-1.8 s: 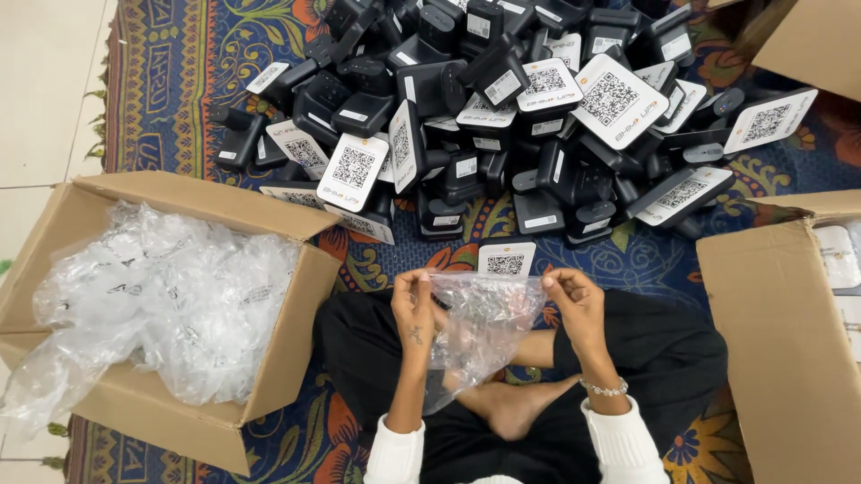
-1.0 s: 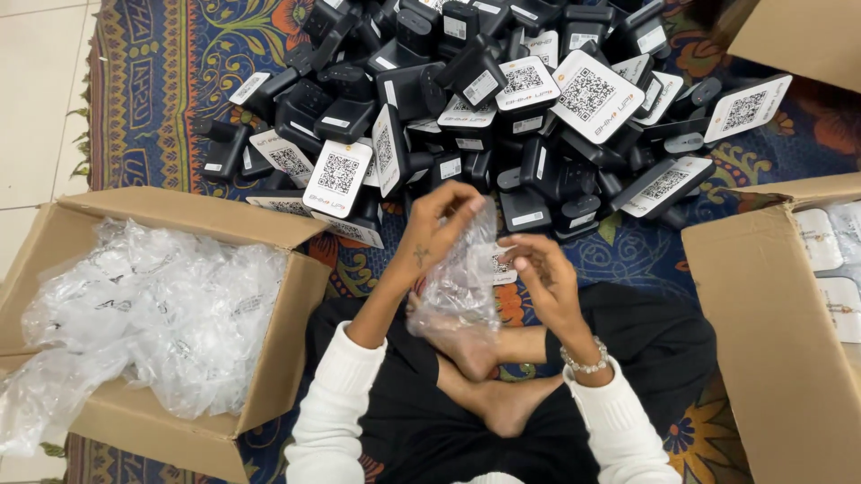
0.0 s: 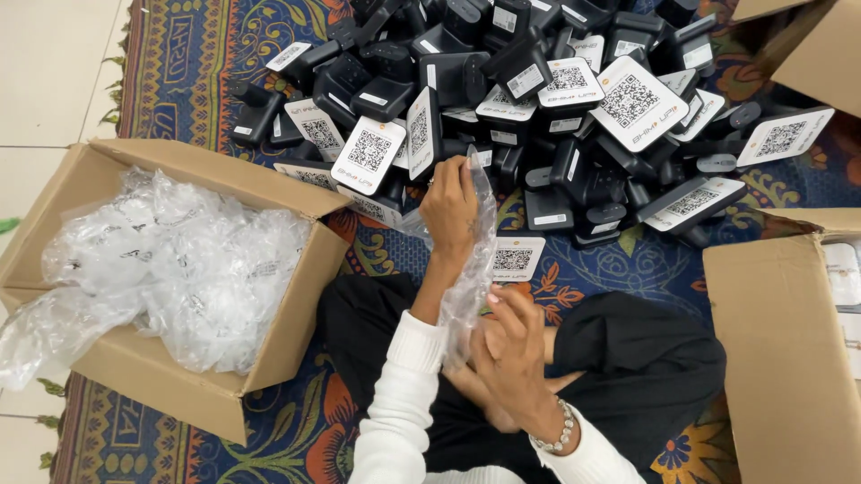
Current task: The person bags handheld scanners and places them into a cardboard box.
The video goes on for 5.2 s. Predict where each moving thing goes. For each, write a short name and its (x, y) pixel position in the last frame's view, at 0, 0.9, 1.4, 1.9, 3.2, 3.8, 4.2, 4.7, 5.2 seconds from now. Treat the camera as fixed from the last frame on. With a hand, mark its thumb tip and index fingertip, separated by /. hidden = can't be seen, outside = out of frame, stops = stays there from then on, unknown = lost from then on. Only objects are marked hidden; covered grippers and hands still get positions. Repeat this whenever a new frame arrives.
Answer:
clear plastic bag: (468, 262) (454, 261) (454, 282) (496, 289) (494, 252) (491, 259) (487, 262) (491, 251) (481, 270)
left hand: (466, 164)/(463, 163) (446, 179)/(442, 182) (426, 191)/(423, 195) (416, 216)/(416, 218) (422, 230)/(421, 214) (409, 228)/(407, 216) (414, 248)/(413, 248) (407, 232)/(408, 236) (407, 239)/(403, 243)
right hand: (474, 332)/(491, 304) (443, 335)/(470, 298) (498, 298)/(493, 282) (598, 271)/(601, 260) (553, 295)/(536, 293) (559, 315)/(553, 313) (551, 313)/(547, 311) (566, 303)/(558, 305) (534, 341)/(539, 338)

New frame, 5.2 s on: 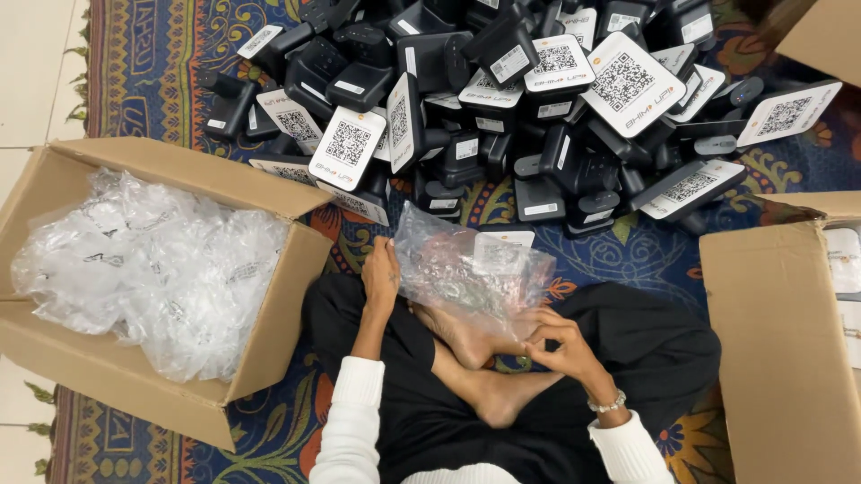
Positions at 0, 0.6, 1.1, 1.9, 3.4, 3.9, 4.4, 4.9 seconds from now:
clear plastic bag: (468, 270) (424, 256) (404, 249) (383, 236) (437, 288) (432, 295) (415, 288) (416, 274)
black scanner with white QR code face: (502, 254) (502, 254) (502, 254) (520, 274) (539, 348) (537, 357) (528, 312) (491, 305)
left hand: (391, 239)/(387, 242) (484, 302)/(469, 269) (452, 300)/(449, 283) (448, 294)/(451, 254) (496, 332)/(522, 282) (500, 328)/(530, 289) (487, 327)/(502, 277) (505, 347)/(517, 305)
right hand: (524, 343)/(529, 340) (487, 344)/(480, 333) (465, 329)/(466, 320) (533, 269)/(543, 245) (575, 322)/(552, 304) (564, 326)/(537, 311) (554, 301)/(543, 289) (524, 319)/(523, 298)

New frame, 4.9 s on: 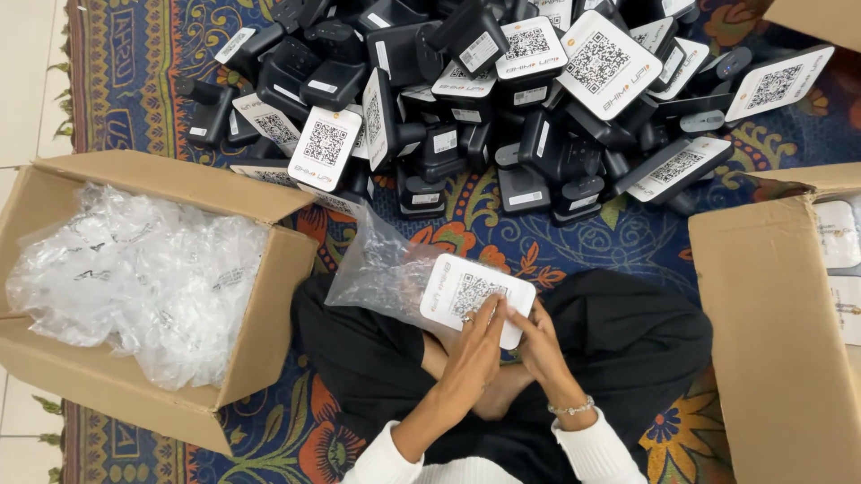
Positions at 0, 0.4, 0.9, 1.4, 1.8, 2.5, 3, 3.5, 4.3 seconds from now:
clear plastic bag: (397, 273) (440, 285) (482, 301) (494, 268) (492, 267) (487, 267) (492, 263) (489, 270) (484, 262)
black scanner with white QR code face: (476, 298) (458, 297) (467, 281) (491, 251) (490, 252) (487, 258) (493, 258) (488, 254) (484, 261)
left hand: (490, 340)/(499, 298) (526, 365)/(534, 314) (550, 399)/(569, 343) (507, 316)/(528, 290) (469, 324)/(487, 302) (437, 292)/(439, 284) (448, 279)/(458, 273) (452, 274)/(482, 244) (461, 270)/(469, 279)
right hand: (511, 310)/(510, 290) (487, 327)/(480, 307) (472, 324)/(469, 296) (512, 286)/(501, 265) (522, 349)/(514, 301) (539, 292)/(540, 277) (531, 274)/(535, 272) (529, 288)/(514, 271) (514, 285)/(520, 274)

